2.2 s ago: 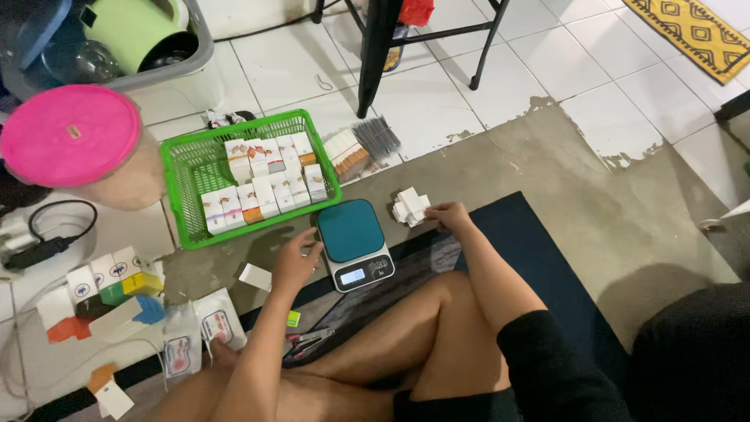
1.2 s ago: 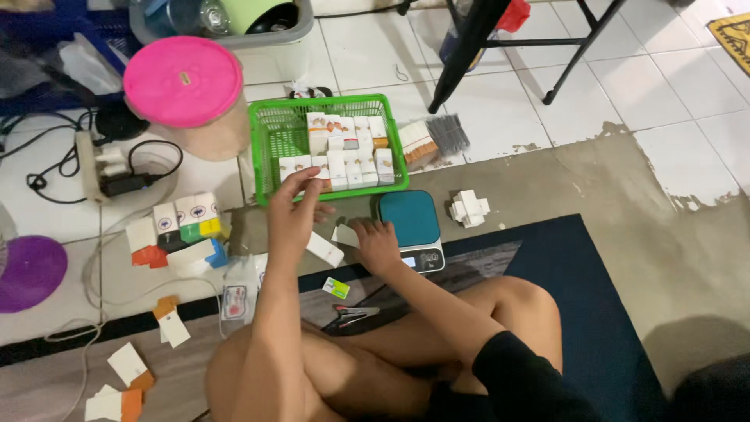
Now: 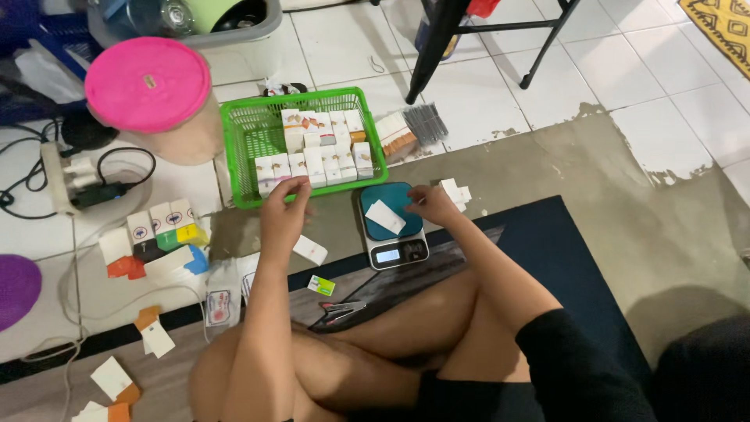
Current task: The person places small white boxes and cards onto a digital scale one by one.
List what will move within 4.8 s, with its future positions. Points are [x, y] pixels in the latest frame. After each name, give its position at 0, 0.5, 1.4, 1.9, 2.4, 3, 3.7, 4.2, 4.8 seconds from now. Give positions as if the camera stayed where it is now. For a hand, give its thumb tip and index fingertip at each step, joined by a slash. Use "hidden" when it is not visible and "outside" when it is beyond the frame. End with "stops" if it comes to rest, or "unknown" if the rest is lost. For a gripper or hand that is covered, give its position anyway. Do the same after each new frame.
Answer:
white card: hidden hidden hidden hidden hidden hidden [353, 220] [331, 231] [331, 231]
left hand: [306, 187]/[306, 181] [334, 204]/[330, 200] [340, 211]/[336, 205] [342, 213]/[339, 206] [337, 213]/[335, 206] [336, 212]/[332, 205] [325, 201]/[321, 193] [328, 201]/[325, 193] [323, 203]/[319, 198]
right hand: [404, 212]/[406, 198] [403, 211]/[403, 204] [393, 236]/[394, 217] [396, 230]/[397, 222] [399, 232]/[397, 225] [400, 229]/[398, 224] [374, 220]/[370, 217] [355, 234]/[354, 228] [353, 235]/[351, 220]

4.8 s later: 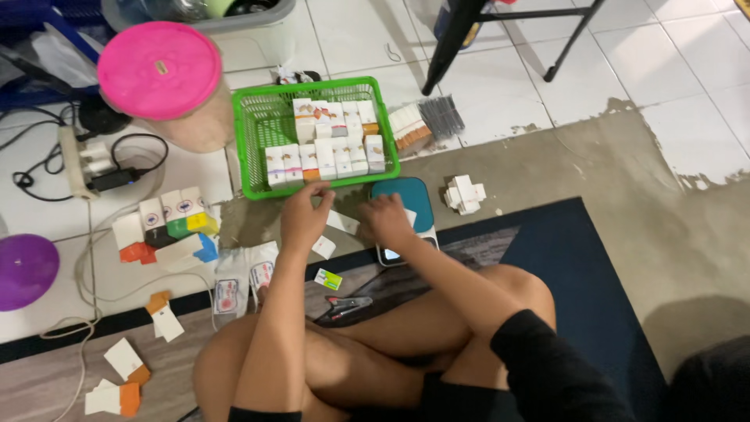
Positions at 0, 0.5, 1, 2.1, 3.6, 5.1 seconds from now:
small stack of white cards: [409, 217] [409, 217] [409, 217] [394, 214] [379, 215] [387, 208]
left hand: [332, 196]/[328, 191] [326, 182]/[325, 174] [324, 183]/[324, 175] [330, 191]/[328, 185] [321, 180]/[320, 173] [374, 210]/[367, 209]
right hand: [362, 228]/[361, 213] [348, 227]/[348, 209] [352, 220]/[355, 217] [399, 216]/[403, 209] [349, 223]/[351, 218] [397, 212]/[397, 196]

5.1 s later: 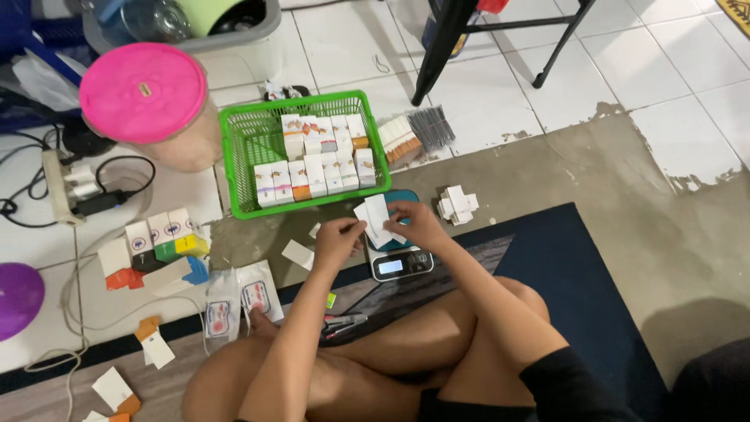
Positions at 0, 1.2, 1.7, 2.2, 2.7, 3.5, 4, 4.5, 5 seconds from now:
small stack of white cards: [377, 220] [353, 215] [394, 225] [386, 225] [376, 243] [383, 238] [388, 235] [384, 233] [371, 236]
left hand: [364, 223]/[358, 222] [345, 215]/[341, 215] [304, 198]/[298, 192] [326, 204]/[322, 196] [375, 258]/[371, 231] [374, 249]/[371, 238] [374, 237]/[371, 241] [369, 242]/[369, 239] [361, 232]/[361, 249]
right hand: [387, 224]/[387, 208] [360, 216]/[359, 209] [332, 240]/[333, 228] [382, 227]/[385, 198] [395, 255]/[387, 235] [394, 243]/[392, 233] [397, 241]/[397, 235] [399, 238]/[399, 232] [392, 238]/[393, 239]

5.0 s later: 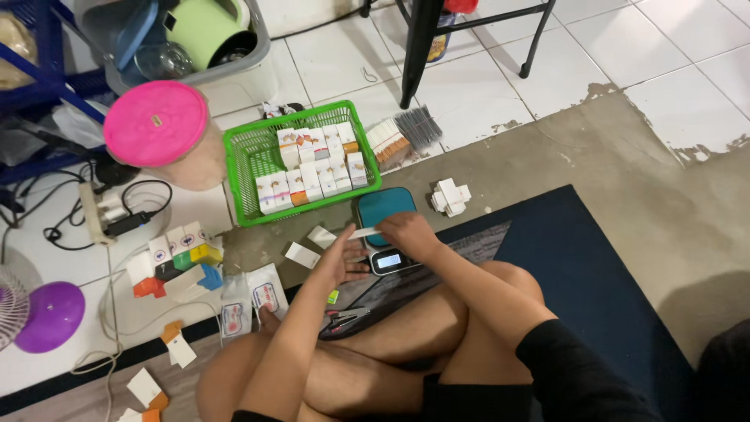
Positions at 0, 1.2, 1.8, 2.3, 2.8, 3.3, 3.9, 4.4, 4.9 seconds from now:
small stack of white cards: [366, 232] [375, 232] [373, 233] [375, 238] [378, 229] [452, 190] [450, 195] stops
left hand: [353, 227]/[358, 245] [363, 240]/[361, 239] [360, 240]/[360, 238] [359, 240]/[358, 235] [361, 236]/[358, 233] [356, 236]/[348, 222] [343, 232]/[337, 223] [279, 211]/[271, 201] [284, 223]/[278, 213]
right hand: [381, 229]/[382, 230] [386, 232]/[384, 229] [385, 234]/[382, 228] [392, 232]/[392, 226] [400, 221]/[399, 218] [471, 185]/[470, 183] [470, 188]/[471, 187] [370, 212]/[364, 203] [328, 250]/[337, 237]

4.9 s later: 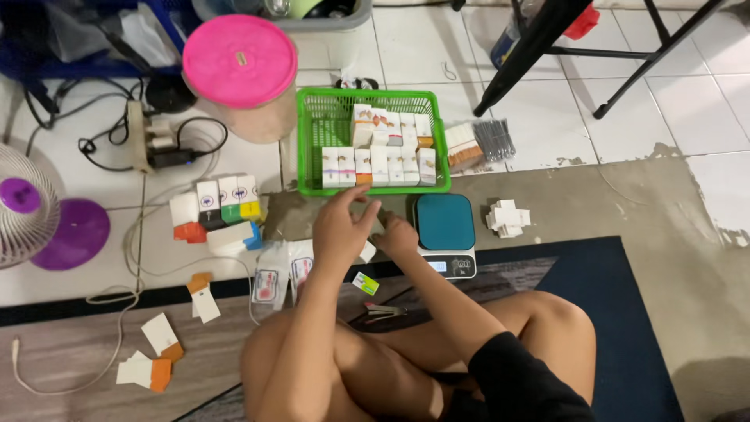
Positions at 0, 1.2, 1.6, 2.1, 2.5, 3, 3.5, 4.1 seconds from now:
white card: hidden [423, 219] [449, 223] stops
white card: hidden hidden hidden hidden hidden hidden [361, 246] [470, 206]
right hand: [374, 238]/[385, 226] [426, 218]/[430, 211] [451, 226]/[456, 211] [355, 248]/[364, 236] [359, 245]/[368, 241] [351, 247]/[364, 240] [357, 242]/[369, 237] [466, 217]/[475, 213]

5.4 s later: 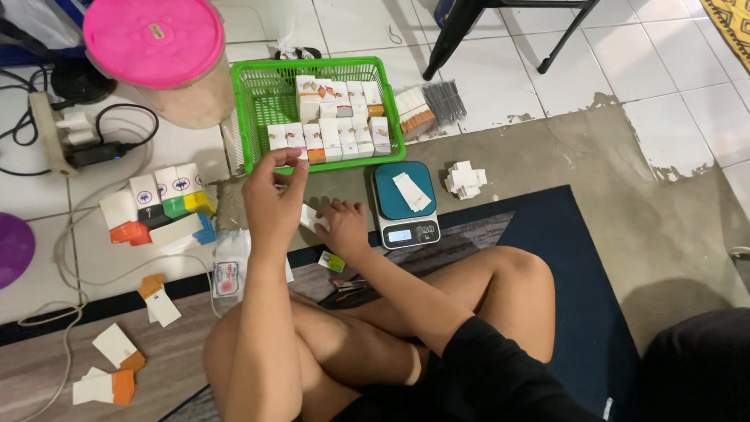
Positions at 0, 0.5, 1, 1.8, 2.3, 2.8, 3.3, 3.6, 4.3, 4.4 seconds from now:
white card: [314, 218] [315, 220] [315, 221] [325, 201] [410, 191] stops
left hand: [302, 165]/[299, 156] [303, 166]/[300, 157] [304, 167]/[301, 158] [304, 167]/[300, 159] [312, 168]/[308, 162] [324, 180]/[320, 173] [323, 178]/[318, 169] stops
right hand: [317, 230]/[319, 222] [318, 235]/[322, 225] [318, 236]/[323, 228] [337, 209]/[336, 208] [423, 194]/[424, 191] [429, 194]/[428, 192] [412, 198]/[413, 191] [337, 230]/[340, 220] [317, 232]/[325, 222] [318, 231]/[325, 222]

